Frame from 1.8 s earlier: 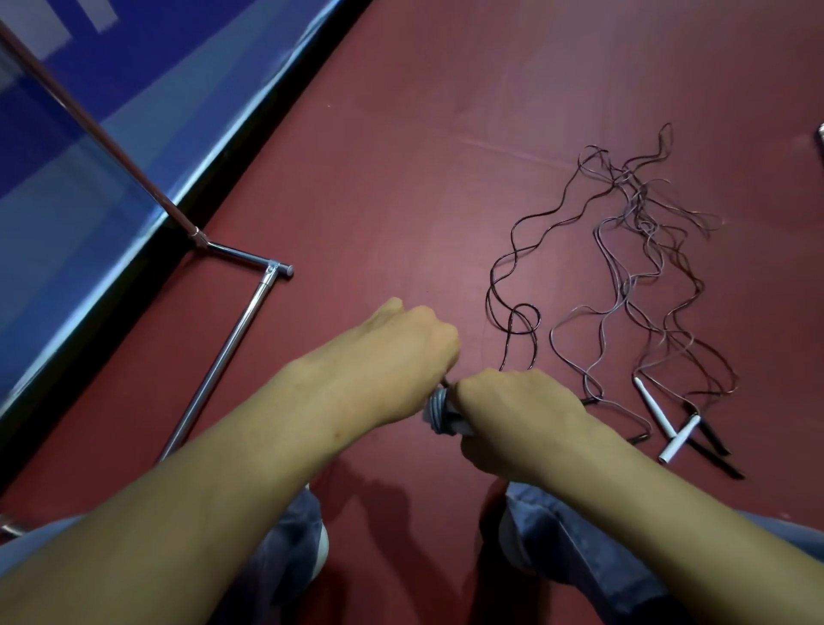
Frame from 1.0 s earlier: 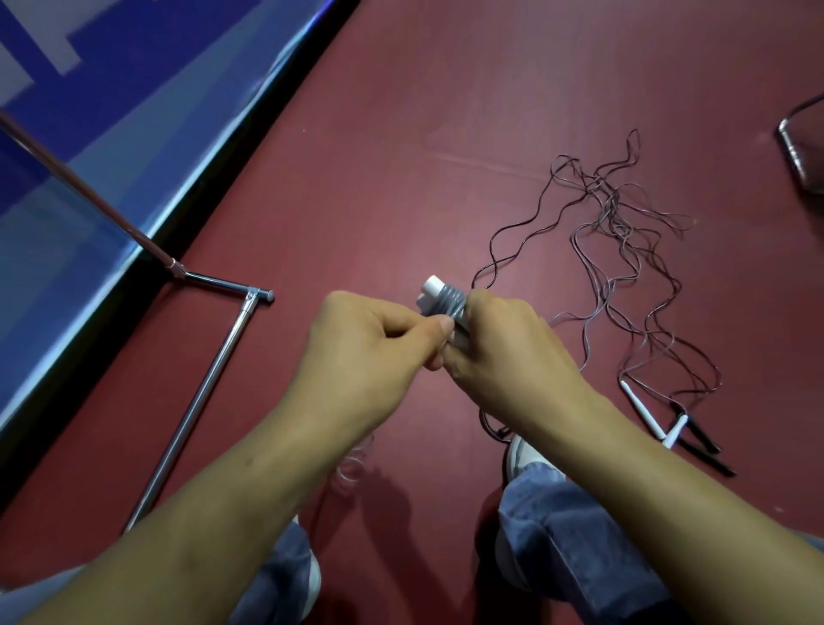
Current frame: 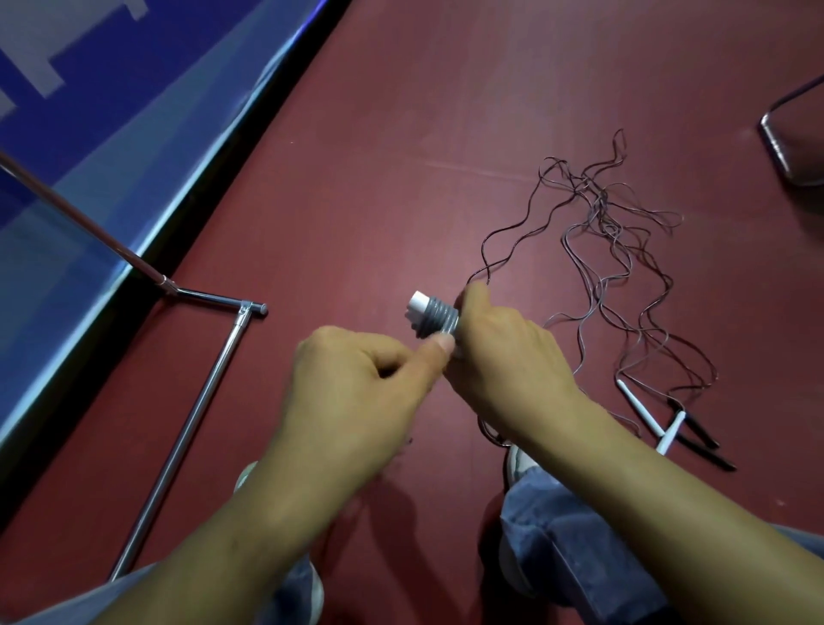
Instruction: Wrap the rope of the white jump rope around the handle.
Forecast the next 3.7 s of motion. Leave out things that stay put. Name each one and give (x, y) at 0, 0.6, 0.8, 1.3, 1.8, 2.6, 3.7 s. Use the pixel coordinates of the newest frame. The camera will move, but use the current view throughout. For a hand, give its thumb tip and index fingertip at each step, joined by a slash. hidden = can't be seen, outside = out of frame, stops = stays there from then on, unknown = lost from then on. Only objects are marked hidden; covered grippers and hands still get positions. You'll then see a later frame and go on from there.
white-handled jump rope with gray cord: (447, 327) (448, 328) (445, 320) (454, 347) (426, 333) (417, 320) (415, 307)
left hand: (450, 335)/(426, 382) (425, 334)/(424, 361) (421, 324)/(415, 347) (431, 362)/(458, 300) (404, 330)/(413, 307) (395, 313)/(403, 261) (398, 300)/(405, 277)
right hand: (443, 338)/(466, 319) (416, 350)/(429, 356) (421, 353)/(444, 354) (440, 388)/(421, 369) (396, 351)/(391, 367) (428, 267)/(400, 348) (404, 290)/(383, 349)

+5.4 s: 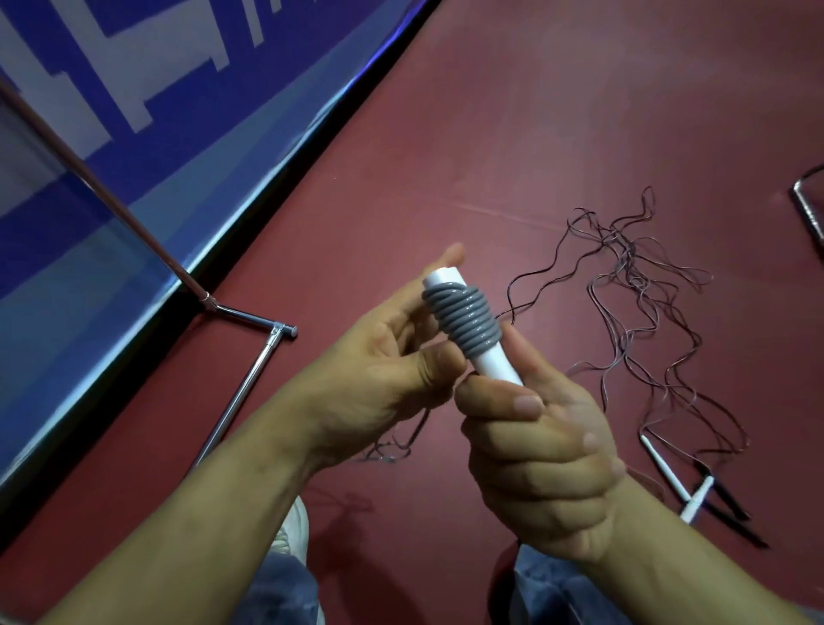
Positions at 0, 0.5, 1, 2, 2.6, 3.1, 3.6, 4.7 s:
white-handled jump rope with gray cord: hidden (445, 354) (460, 346) (471, 338) (463, 341) (460, 326) (457, 338) (457, 333)

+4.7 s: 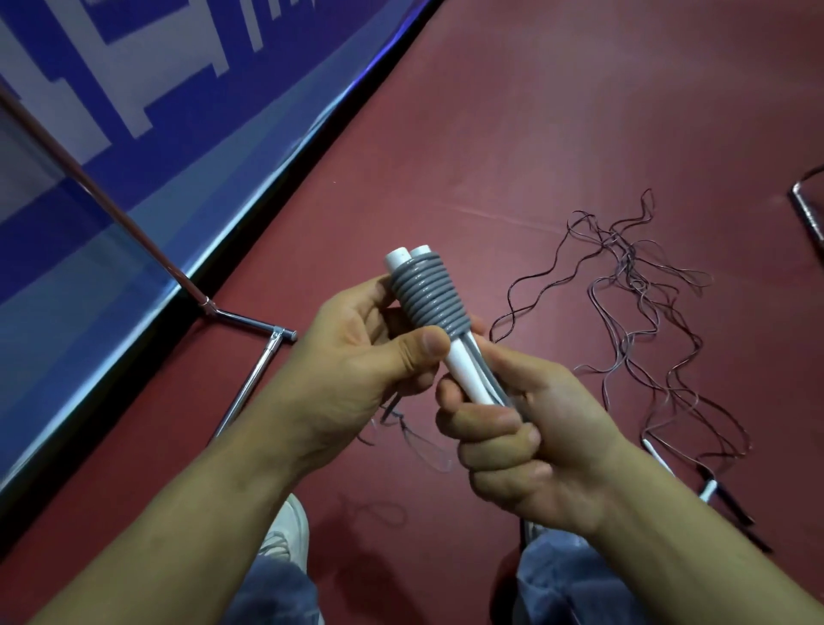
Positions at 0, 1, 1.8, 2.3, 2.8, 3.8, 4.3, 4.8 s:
white-handled jump rope with gray cord: (456, 340) (454, 341) (447, 372) (451, 428) (476, 365) (458, 420) (426, 465) (463, 389)
left hand: (454, 337)/(451, 304) (446, 338)/(441, 309) (458, 352)/(450, 358) (460, 389)/(458, 389) (429, 378)/(444, 391) (437, 415)/(419, 416) (428, 411)/(396, 421) (439, 416)/(472, 348)
right hand: (450, 337)/(437, 397) (467, 326)/(432, 382) (467, 371)/(452, 307) unknown

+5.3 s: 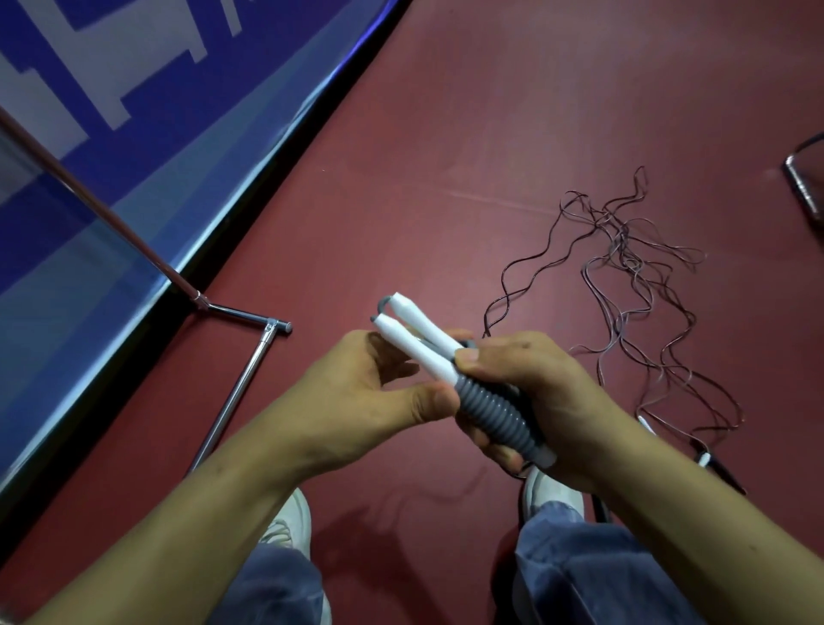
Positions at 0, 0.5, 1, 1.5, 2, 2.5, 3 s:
white-handled jump rope with gray cord: (463, 380) (467, 364) (482, 352) (465, 361) (461, 368) (448, 397) (428, 436)
left hand: (463, 401)/(469, 343) (427, 351)/(430, 371) (442, 374)/(441, 418) (427, 399)/(423, 440) (460, 384)/(464, 433) (419, 344)/(418, 356) (369, 268)/(396, 266)
right hand: (453, 361)/(445, 403) (460, 346)/(457, 382) (441, 381)/(462, 339) (438, 398)/(478, 347) (442, 402)/(489, 365) (429, 420)/(449, 394) (410, 475)/(433, 453)

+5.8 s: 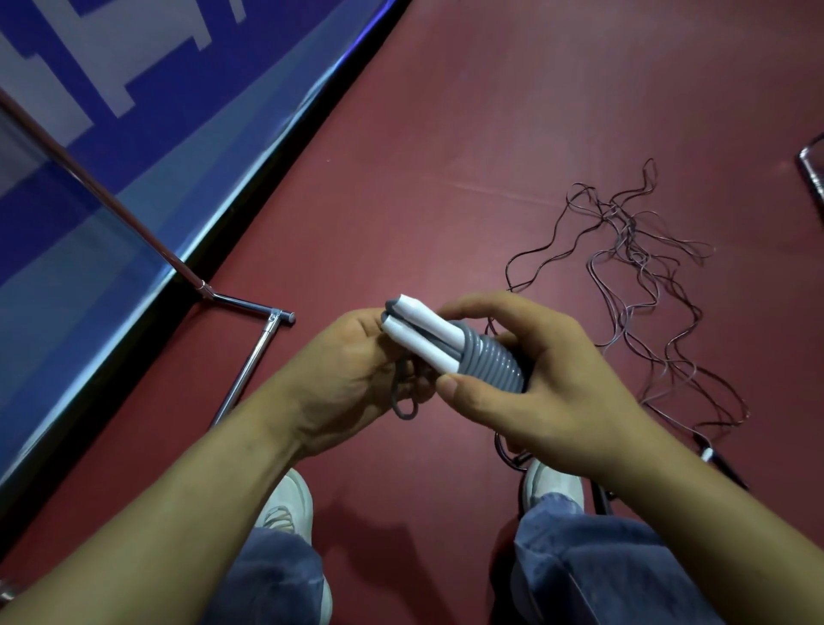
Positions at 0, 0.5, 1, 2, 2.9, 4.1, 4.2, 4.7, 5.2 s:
white-handled jump rope with gray cord: (479, 358) (473, 360) (464, 372) (485, 338) (477, 344) (483, 334) (473, 343) (463, 372) (464, 381)
right hand: (437, 385)/(429, 321) (427, 381)/(446, 345) (464, 343)/(466, 345) (472, 318)/(465, 307) (469, 304)/(477, 324) (451, 334)/(477, 312) (429, 376)/(474, 327) (444, 385)/(482, 370) (419, 389)/(494, 383)

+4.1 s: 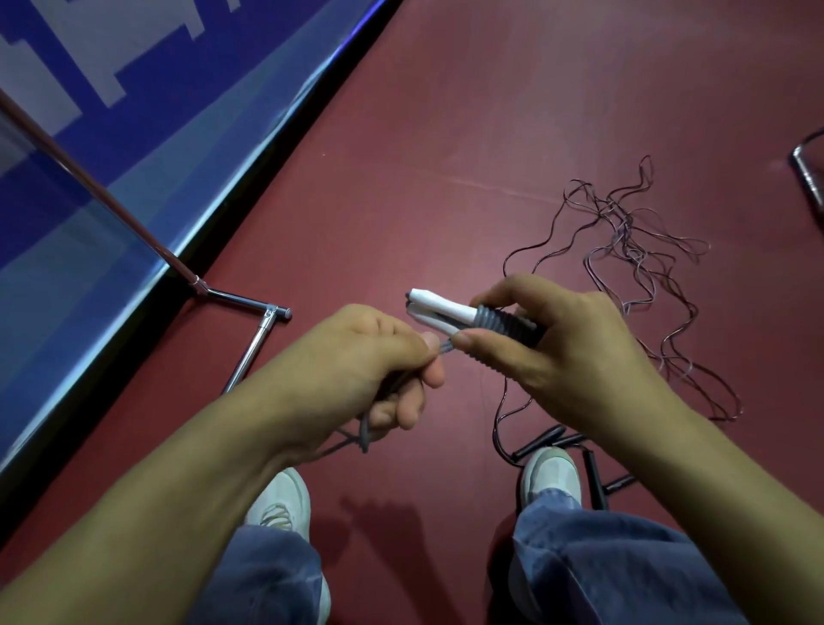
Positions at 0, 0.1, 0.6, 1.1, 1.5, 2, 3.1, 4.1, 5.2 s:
white-handled jump rope with gray cord: (491, 330) (480, 340) (470, 369) (470, 378) (461, 411) (484, 391) (487, 363) (501, 332) (461, 383)
left hand: (435, 344)/(438, 391) (437, 336)/(441, 382) (437, 321)/(462, 395) (434, 326)/(420, 348) (396, 332)/(408, 267) (411, 339)/(441, 359) (470, 379)/(454, 417) (438, 363)/(456, 392) (434, 344)/(415, 405)
right hand: (459, 330)/(482, 308) (436, 373)/(480, 323) (450, 383)/(487, 366) (424, 386)/(499, 380) (417, 431)/(487, 410) (457, 407)/(460, 411) (449, 375)/(477, 357) (464, 339)/(492, 317) (419, 406)/(465, 366)

